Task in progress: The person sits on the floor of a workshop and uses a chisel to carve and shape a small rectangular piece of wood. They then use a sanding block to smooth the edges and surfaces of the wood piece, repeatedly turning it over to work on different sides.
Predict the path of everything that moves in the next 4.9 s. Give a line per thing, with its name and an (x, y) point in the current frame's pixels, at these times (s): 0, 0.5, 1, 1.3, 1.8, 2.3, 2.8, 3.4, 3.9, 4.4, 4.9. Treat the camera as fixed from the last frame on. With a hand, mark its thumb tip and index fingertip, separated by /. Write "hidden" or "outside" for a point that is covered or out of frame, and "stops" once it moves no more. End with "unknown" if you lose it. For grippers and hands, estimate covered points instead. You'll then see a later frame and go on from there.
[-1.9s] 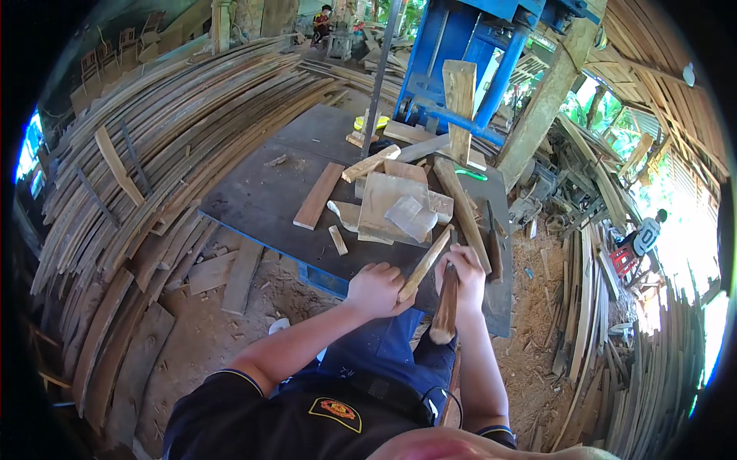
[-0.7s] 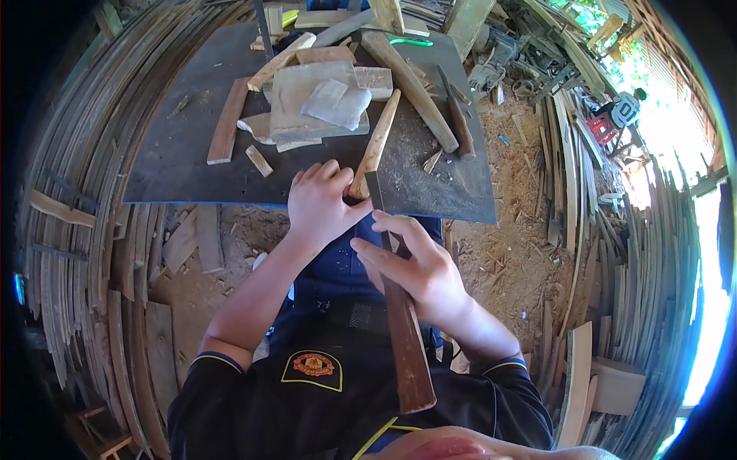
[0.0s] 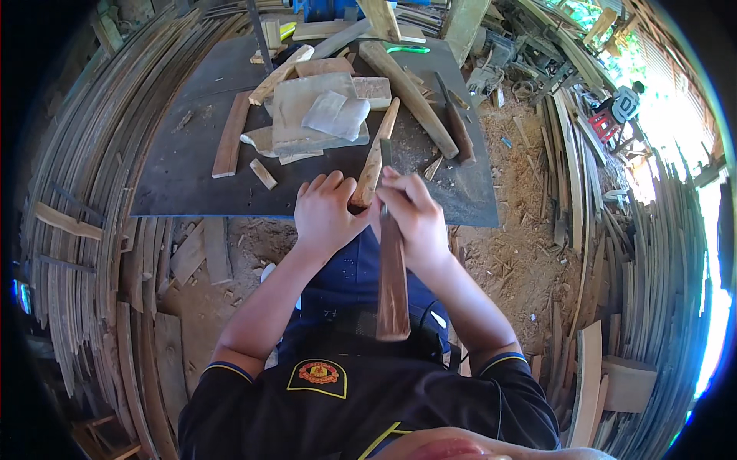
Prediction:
tapered light wood piece: (375, 152) (376, 152) (375, 145) (381, 137) (376, 142) (371, 155) (371, 160) (372, 165) (370, 165) (369, 166) (373, 160)
chisel with long brown handle: (389, 224) (396, 193) (380, 230) (375, 207) (381, 196) (391, 195) (387, 186) (391, 160) (382, 181) (378, 185) (393, 150)
right hand: (376, 207)/(382, 197) (380, 185)/(388, 175) (375, 218)/(375, 205) (363, 194)/(369, 186) (369, 182)/(376, 176) (377, 174)/(382, 166) (375, 162)/(381, 160) (376, 142)/(382, 136) (371, 161)/(376, 155) (370, 160)/(377, 154) (381, 143)/(389, 140)

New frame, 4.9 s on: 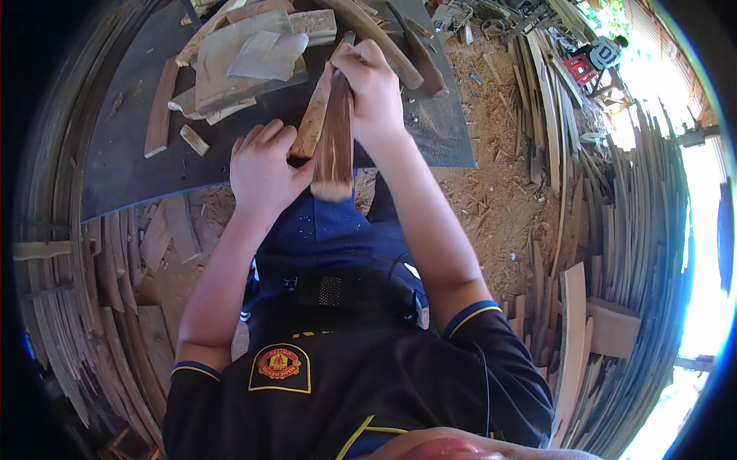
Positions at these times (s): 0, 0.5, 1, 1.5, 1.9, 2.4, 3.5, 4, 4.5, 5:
tapered light wood piece: (318, 101) (318, 93) (317, 90) (316, 93) (316, 92) (314, 91) (310, 98) (254, 159) (296, 132) (448, 104)
chisel with long brown handle: (340, 86) (348, 80) (355, 111) (346, 95) (349, 89) (351, 104) (346, 99) (332, 100) (327, 100) (321, 99)
left hand: (312, 159)/(286, 151) (312, 140)/(281, 157) (308, 140)/(282, 160) (310, 140)/(284, 161) (308, 139)/(282, 161) (306, 140)/(284, 158) (300, 139)/(283, 161) (191, 219)/(218, 250) (212, 198)/(224, 202) (246, 87)/(257, 45)
right hand: (324, 80)/(334, 76) (334, 64)/(340, 57) (339, 81)/(347, 85) (329, 73)/(339, 73) (329, 67)/(336, 64) (338, 73)/(342, 72) (333, 85)/(335, 75) (345, 89)/(330, 79) (324, 130)/(319, 104) (418, 126)/(436, 114)

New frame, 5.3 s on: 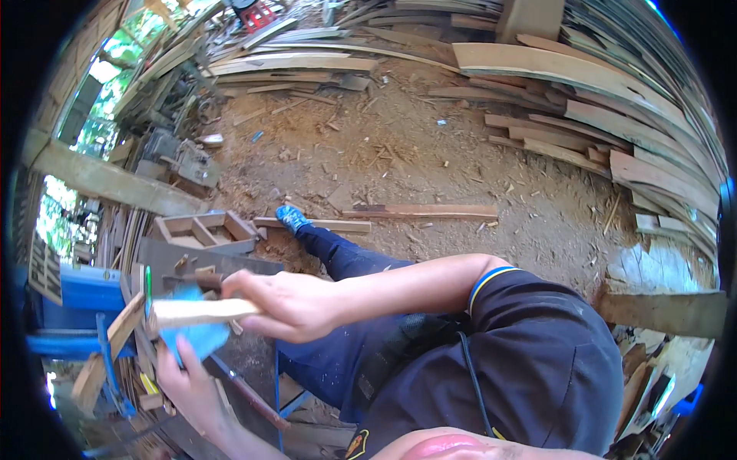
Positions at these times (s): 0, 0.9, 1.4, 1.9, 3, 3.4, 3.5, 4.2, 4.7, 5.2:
tapered light wood piece: (210, 310) (315, 233) (279, 197) (275, 203) (276, 223) (279, 197) (286, 205) (300, 154) (294, 145) (307, 137)
folded sandpaper sheet: (193, 329) (285, 196) (273, 189) (275, 194) (256, 211) (259, 191) (261, 186) (284, 188) (279, 186) (286, 178)
left hand: (182, 338)/(180, 327) (267, 194)/(262, 187) (241, 184)/(270, 172) (245, 190)/(261, 173) (236, 204)/(250, 187) (253, 196)/(268, 182) (257, 195)/(273, 186) (275, 194)/(292, 197) (275, 193)/(292, 213) (283, 187)/(300, 198)
right hand: (248, 326)/(235, 297) (311, 238)/(298, 206) (284, 215)/(275, 177) (298, 221)/(268, 189) (272, 230)/(256, 192) (262, 196)/(266, 161) (265, 196)/(265, 162) (290, 143)/(295, 122) (285, 132)/(296, 105) (299, 123)/(309, 104)

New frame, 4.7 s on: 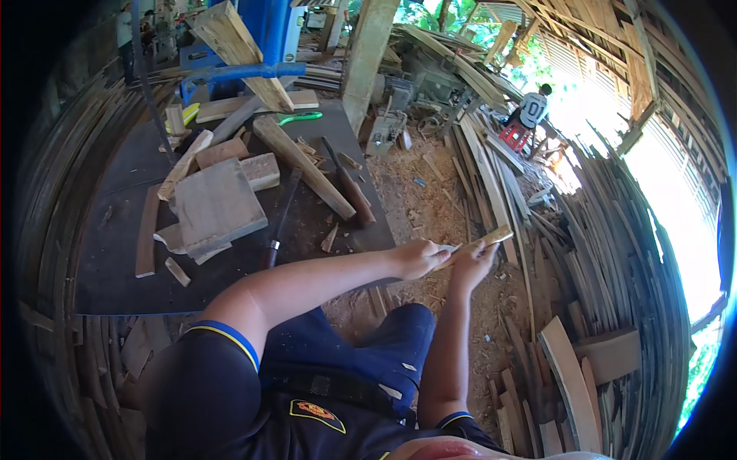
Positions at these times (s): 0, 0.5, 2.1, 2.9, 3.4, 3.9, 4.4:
tapered light wood piece: (474, 248) (477, 254) (442, 262) (436, 277) (441, 265) (421, 278) (421, 289)
folded sandpaper sheet: (450, 251) (453, 253) (442, 241) (442, 242) (443, 237) (431, 227) (436, 231)
left hand: (452, 252)/(432, 268) (455, 256)/(441, 268) (447, 245)/(439, 256) (446, 239)/(434, 254) (442, 231)/(436, 243) (437, 226)/(436, 234) (436, 226)/(433, 239)
right hand: (486, 241)/(502, 240) (491, 247)/(501, 247) (448, 253)/(467, 243) (441, 263)/(450, 249) (440, 255)/(445, 242) (421, 269)/(441, 250) (418, 281)/(440, 259)

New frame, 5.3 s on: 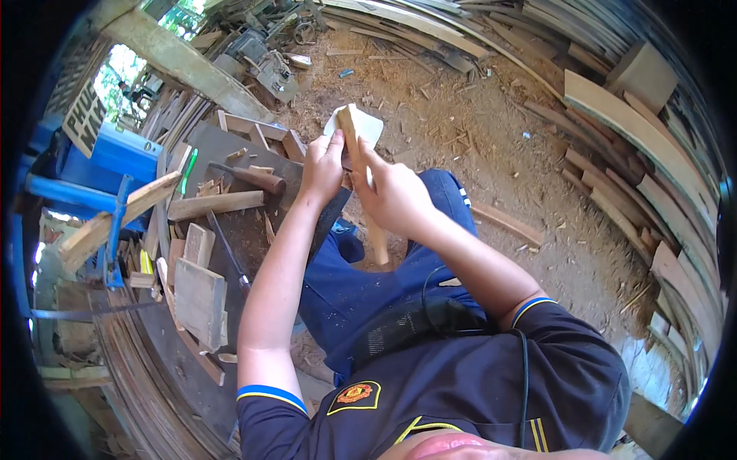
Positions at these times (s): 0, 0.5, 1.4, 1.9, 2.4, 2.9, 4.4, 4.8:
tapered light wood piece: (359, 172) (374, 156) (345, 170) (375, 137) (370, 144) (378, 153) (402, 196) (392, 199)
folded sandpaper sheet: (357, 129) (349, 130) (352, 142) (356, 130) (357, 133) (366, 140) (389, 187) (371, 197)
left hand: (337, 129)/(349, 146) (346, 137)/(348, 151) (340, 136)/(348, 147) (354, 145)/(352, 156) (358, 145)/(354, 157) (365, 147)/(364, 153) (379, 190)/(379, 170) outside
right hand: (356, 171)/(362, 137) (365, 153)/(371, 128) (344, 167)/(358, 146) (374, 124)/(391, 110) (374, 133)/(387, 125) (391, 131)/(393, 129) (409, 188)/(390, 197) (388, 194)/(377, 203)

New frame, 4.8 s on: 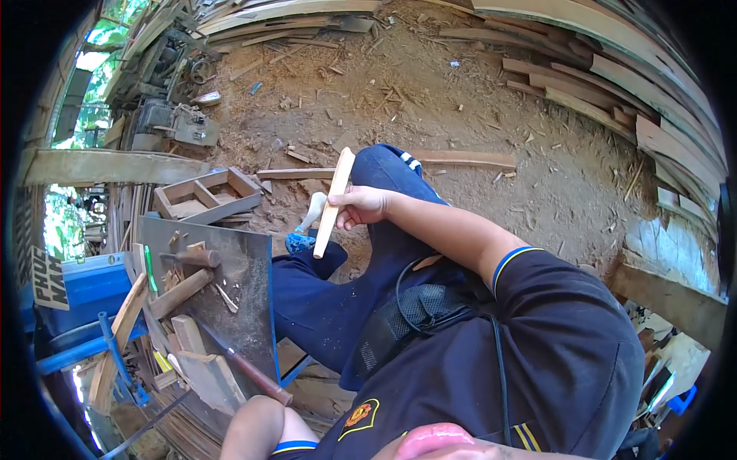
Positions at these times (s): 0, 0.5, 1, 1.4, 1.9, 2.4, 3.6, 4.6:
tapered light wood piece: (334, 202) (332, 207) (332, 208) (333, 209) (363, 158) (325, 116) (352, 60) (305, 123)
folded sandpaper sheet: (313, 210) (311, 218) (311, 219) (314, 220) (324, 199) (301, 172) (317, 177) (279, 164)
left hand: outside outside outside outside (332, 282)/(295, 232) (320, 188)/(310, 159) (308, 183)/(331, 184) (282, 178)/(313, 181)
right hand: (327, 200)/(322, 213) (325, 206)/(321, 218) (324, 208)/(321, 219) (326, 208)/(324, 218) (355, 149)/(335, 161) (318, 135)/(314, 116) (330, 44)/(317, 49) (284, 134)/(285, 111)

